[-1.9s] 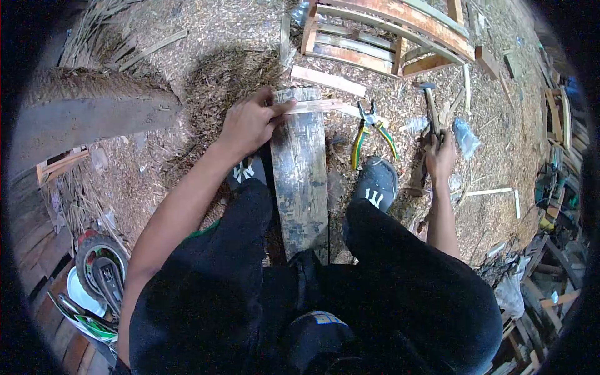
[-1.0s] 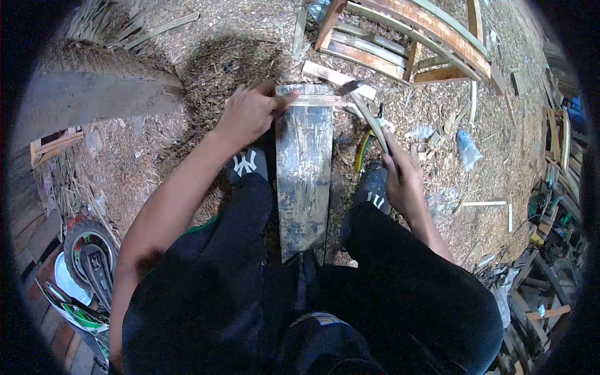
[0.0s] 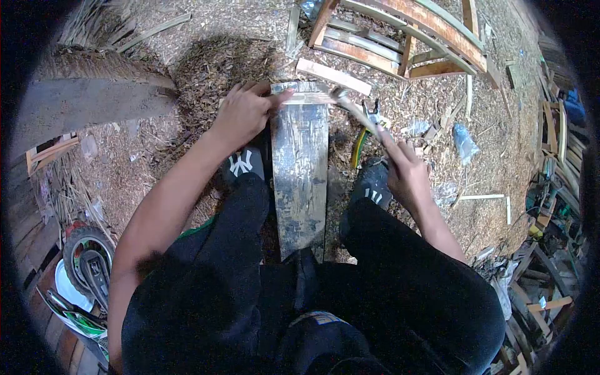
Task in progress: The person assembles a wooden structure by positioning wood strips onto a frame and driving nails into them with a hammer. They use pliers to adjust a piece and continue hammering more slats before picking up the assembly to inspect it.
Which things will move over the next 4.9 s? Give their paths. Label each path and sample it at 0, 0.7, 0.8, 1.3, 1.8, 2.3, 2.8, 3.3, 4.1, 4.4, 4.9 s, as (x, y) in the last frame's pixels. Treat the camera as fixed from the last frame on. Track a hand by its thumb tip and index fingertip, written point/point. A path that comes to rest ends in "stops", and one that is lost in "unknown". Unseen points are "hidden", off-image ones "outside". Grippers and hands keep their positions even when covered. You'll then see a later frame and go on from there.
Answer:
wooden-handled hammer: (365, 120) (377, 113) (367, 120) (383, 108) (369, 123) (369, 126) (367, 128) (365, 128) (372, 122) (373, 124) (366, 126)
left hand: (263, 106)/(292, 91) (263, 106)/(294, 92) (263, 108)/(295, 91) (266, 107)/(292, 94) (264, 109)/(294, 95) (270, 114)/(295, 97) (264, 120)/(294, 98) (261, 120)/(293, 98) (278, 109)/(295, 95) (285, 108)/(294, 94) (287, 108)/(296, 95)
right hand: (391, 156)/(382, 127) (393, 150)/(388, 123) (388, 152)/(382, 125) (394, 147)/(393, 118) (379, 159)/(377, 130) (378, 160)/(377, 134) (379, 160)/(383, 134) (373, 160)/(371, 138) (378, 153)/(378, 128) (378, 159)/(378, 132) (375, 160)/(373, 135)

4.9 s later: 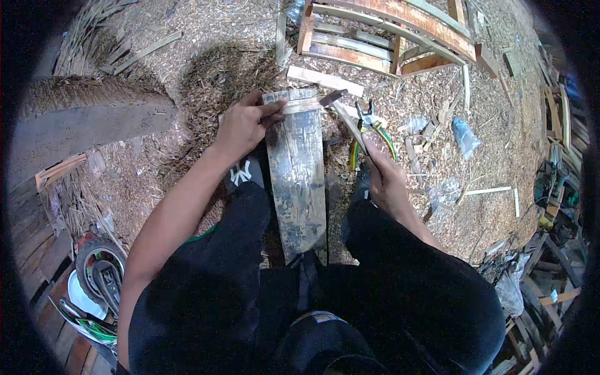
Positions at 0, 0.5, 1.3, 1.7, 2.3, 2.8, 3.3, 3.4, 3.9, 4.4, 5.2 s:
wooden-handled hammer: (353, 129) (355, 127) (353, 127) (370, 127) (407, 117) (409, 123) stops
green and yellow pliers: (368, 128) (368, 128) (368, 128) (368, 128) (368, 128) (371, 124) (344, 126) (345, 126) (341, 119) (326, 116) (318, 134)
thin wood strip: (281, 109) (282, 109) (281, 109) (281, 108) (285, 97) (288, 96) (290, 111) (290, 111) (286, 104) (267, 99) (257, 76)
left hand: (278, 117)/(286, 104) (275, 118)/(283, 104) (277, 117)/(282, 102) (268, 119)/(281, 102) (264, 106)/(275, 95) (275, 98)/(272, 96) (280, 113)/(282, 107) (284, 113)/(284, 108) (281, 108)/(278, 103) (261, 101)/(261, 98) (255, 80)/(245, 86)
right hand: (369, 162)/(365, 137) (375, 157)/(373, 130) (377, 160)/(373, 132) (371, 161)/(369, 135) (407, 140)/(408, 129) (378, 137)/(376, 127) (352, 145)/(340, 132) (354, 146)/(338, 132) (357, 122)/(323, 126) (329, 126)/(333, 129) (328, 136)/(331, 136)

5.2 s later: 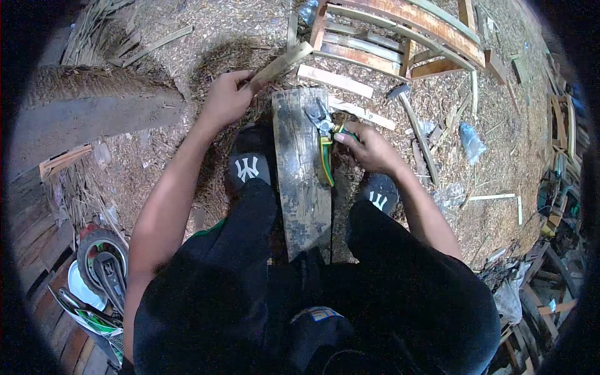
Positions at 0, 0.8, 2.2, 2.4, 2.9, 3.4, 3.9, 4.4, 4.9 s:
wooden-handled hammer: (416, 127) (416, 127) (416, 126) (413, 121) (376, 115) (364, 113) (360, 110) (361, 105) (360, 118)
green and yellow pliers: (327, 133) (380, 124) stops
thin wood strip: (268, 73) (256, 69) (283, 90) (277, 97) (282, 101) (283, 100) (283, 99) (283, 98) (284, 108)
left hand: (266, 77)/(255, 83) (268, 69)/(266, 68) (254, 106)/(279, 83) (245, 113)/(268, 92) (255, 122)/(264, 101) (255, 116)/(263, 99) (254, 116)/(262, 99) (255, 113)/(266, 96) (262, 122)/(274, 105)
right hand: (337, 136)/(340, 136) (388, 126)/(386, 139) (402, 107)/(409, 100) (419, 138)/(428, 126) (394, 145)/(388, 119) (393, 150)/(376, 114) (390, 153)/(370, 117) (392, 150)/(371, 110) (384, 154)/(369, 122)

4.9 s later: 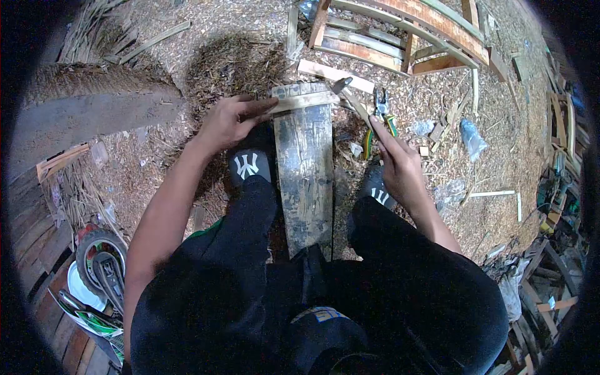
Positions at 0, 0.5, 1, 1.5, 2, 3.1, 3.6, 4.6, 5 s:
wooden-handled hammer: (364, 114) (373, 115) (365, 115) (379, 110) (380, 115) (375, 117) (373, 109) (366, 116) (370, 115)
left hand: (262, 118)/(275, 100) (272, 114)/(282, 96) stops
right hand: (386, 150)/(372, 118) (395, 157)/(377, 123) (394, 155)/(374, 122) (395, 148)/(385, 121) (388, 153)/(380, 122) (390, 154)/(382, 126) (394, 147)/(381, 116) (395, 155)/(379, 123) (393, 156)/(378, 122)

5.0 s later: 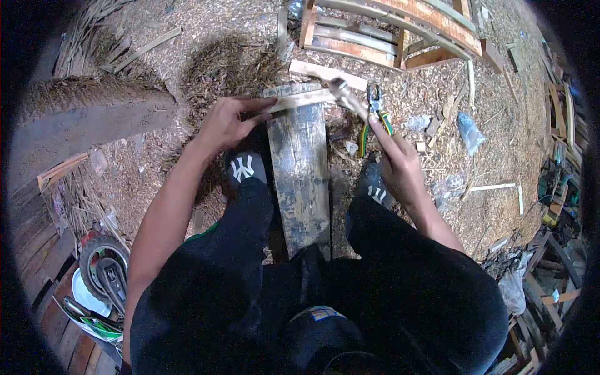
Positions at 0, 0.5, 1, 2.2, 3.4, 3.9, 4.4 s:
wooden-handled hammer: (362, 112) (360, 113) (361, 114) (404, 98) (405, 119) stops
thin wood strip: (283, 103) (284, 103) (284, 103) (287, 104) (286, 98) (291, 86) (294, 88)
left hand: (266, 118)/(274, 99) (265, 117)/(274, 99) (267, 118)/(276, 99) (268, 120)/(272, 105) (251, 115)/(267, 101) (260, 93)/(261, 91) (265, 96)/(264, 95)
right hand: (388, 153)/(370, 120) (387, 155)/(369, 122) (390, 156)/(371, 122) (410, 128)/(408, 108) (378, 168)/(386, 173) (397, 151)/(399, 152) (414, 146)/(417, 137)

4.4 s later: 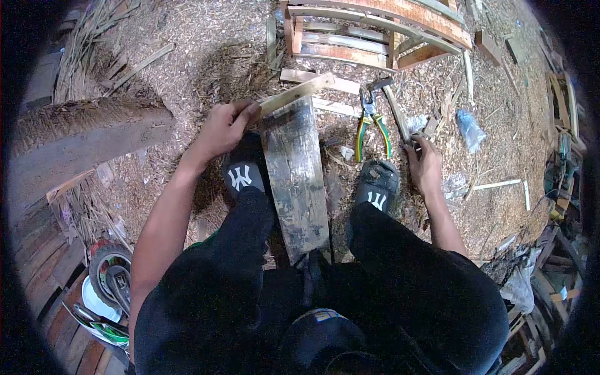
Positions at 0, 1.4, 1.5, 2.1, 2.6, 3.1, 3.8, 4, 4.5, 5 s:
wooden-handled hammer: (400, 120) (337, 111) (343, 115) (336, 118) (346, 110) (348, 122) (358, 119) (349, 122) (349, 125) (349, 114)
thin wood strip: (283, 97) (271, 111) (272, 110) (269, 113) (272, 111) stops
left hand: (254, 108)/(255, 107) (248, 129)/(248, 117) (251, 128)/(249, 115) (253, 129)/(257, 112) (251, 130)/(259, 111) (250, 129)/(257, 109) (252, 129)/(254, 111) (253, 127)/(253, 109) (249, 127)/(249, 112) (251, 127)/(249, 113)
right hand: (411, 147)/(414, 138) (377, 154)/(355, 126) (377, 156)/(359, 125) (378, 160)/(358, 128) (382, 157)/(363, 125) (375, 162)/(362, 132) (376, 157)/(371, 134) (371, 155)/(363, 130) (373, 156)/(366, 134) (374, 154)/(367, 124)

